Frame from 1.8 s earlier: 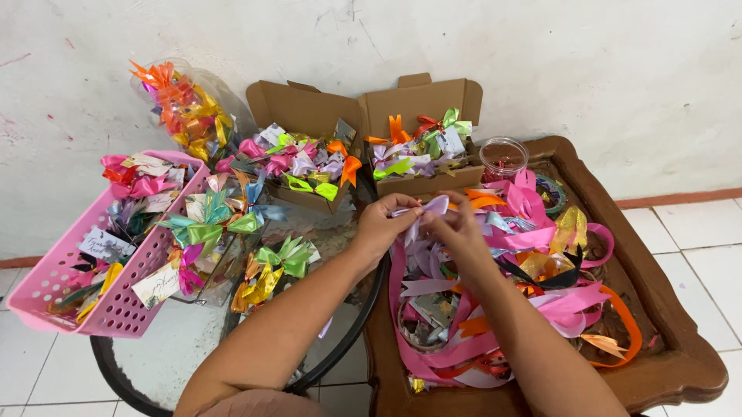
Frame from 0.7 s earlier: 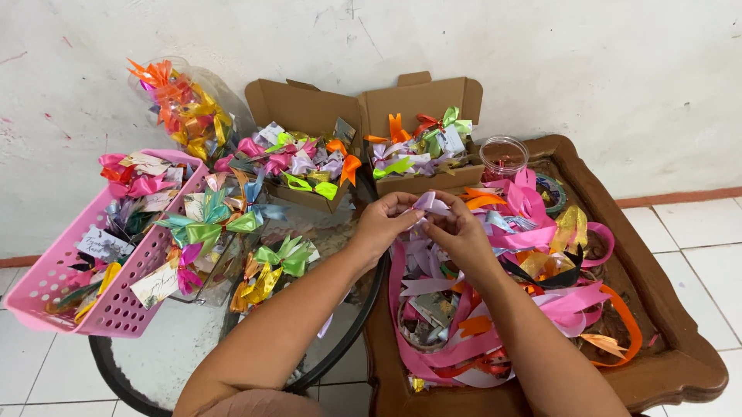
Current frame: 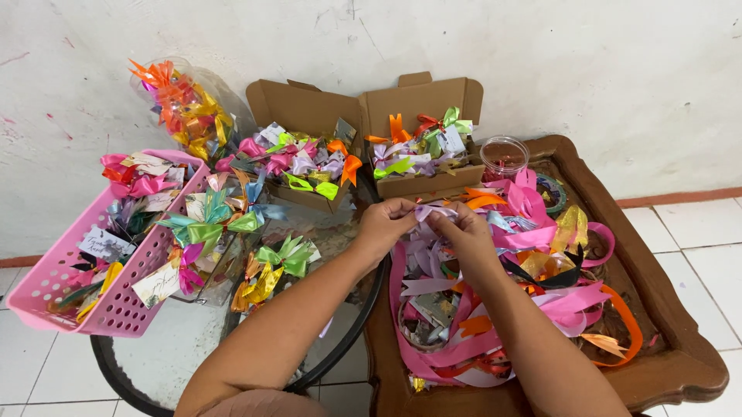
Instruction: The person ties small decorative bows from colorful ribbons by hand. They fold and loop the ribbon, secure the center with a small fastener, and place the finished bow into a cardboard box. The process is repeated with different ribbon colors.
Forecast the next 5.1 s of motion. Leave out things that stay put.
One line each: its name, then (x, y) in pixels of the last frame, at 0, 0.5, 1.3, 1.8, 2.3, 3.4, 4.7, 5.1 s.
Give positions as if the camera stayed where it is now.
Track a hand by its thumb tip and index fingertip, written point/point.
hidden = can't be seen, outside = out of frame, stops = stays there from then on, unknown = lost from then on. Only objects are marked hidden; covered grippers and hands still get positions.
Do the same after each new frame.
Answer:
left hand: (422, 216)/(422, 210) (419, 212)/(419, 209) (424, 217)/(422, 213) (423, 211)/(421, 210) (426, 233)/(424, 227) (427, 223)/(418, 202) (424, 226)/(426, 216) (424, 227)/(421, 223)
right hand: (433, 217)/(434, 220) (420, 223)/(432, 210) (433, 214)/(437, 201) (432, 211)/(438, 217) (429, 215)/(432, 214) (432, 212)/(440, 210) stops

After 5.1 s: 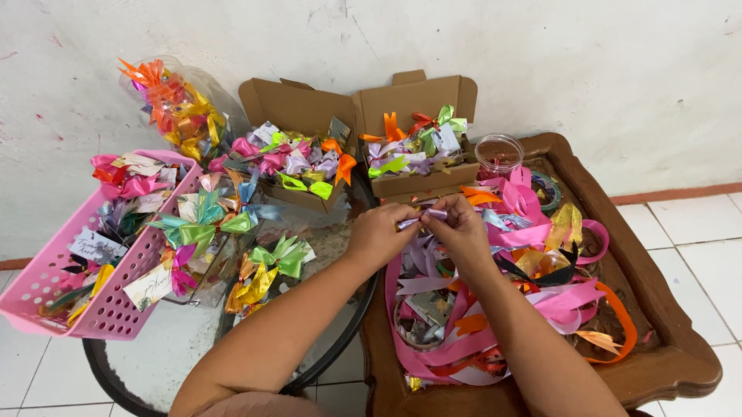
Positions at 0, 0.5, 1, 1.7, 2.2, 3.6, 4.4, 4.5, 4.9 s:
left hand: (420, 226)/(416, 222) (422, 231)/(420, 226) (416, 221)/(417, 222) (417, 215)/(416, 216) (415, 212)/(417, 212) (419, 217)/(415, 211) stops
right hand: (421, 220)/(433, 210) (424, 219)/(437, 205) (427, 214)/(436, 199) (427, 213)/(429, 209) (423, 214)/(426, 215) (423, 215)/(425, 218) (421, 214)/(422, 219) (420, 213)/(423, 220) (420, 216)/(429, 226)

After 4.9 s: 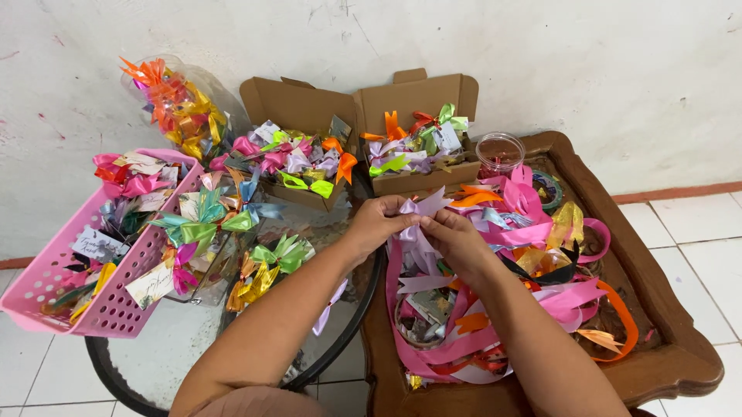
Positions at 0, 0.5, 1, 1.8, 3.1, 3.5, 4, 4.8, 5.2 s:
right hand: (419, 216)/(428, 226) (420, 216)/(424, 219) (419, 222)/(419, 216) (426, 208)/(430, 220) (427, 213)/(427, 209) (424, 214)/(428, 210) (427, 212)/(429, 213) (420, 220)/(425, 208) (425, 216)/(428, 204)

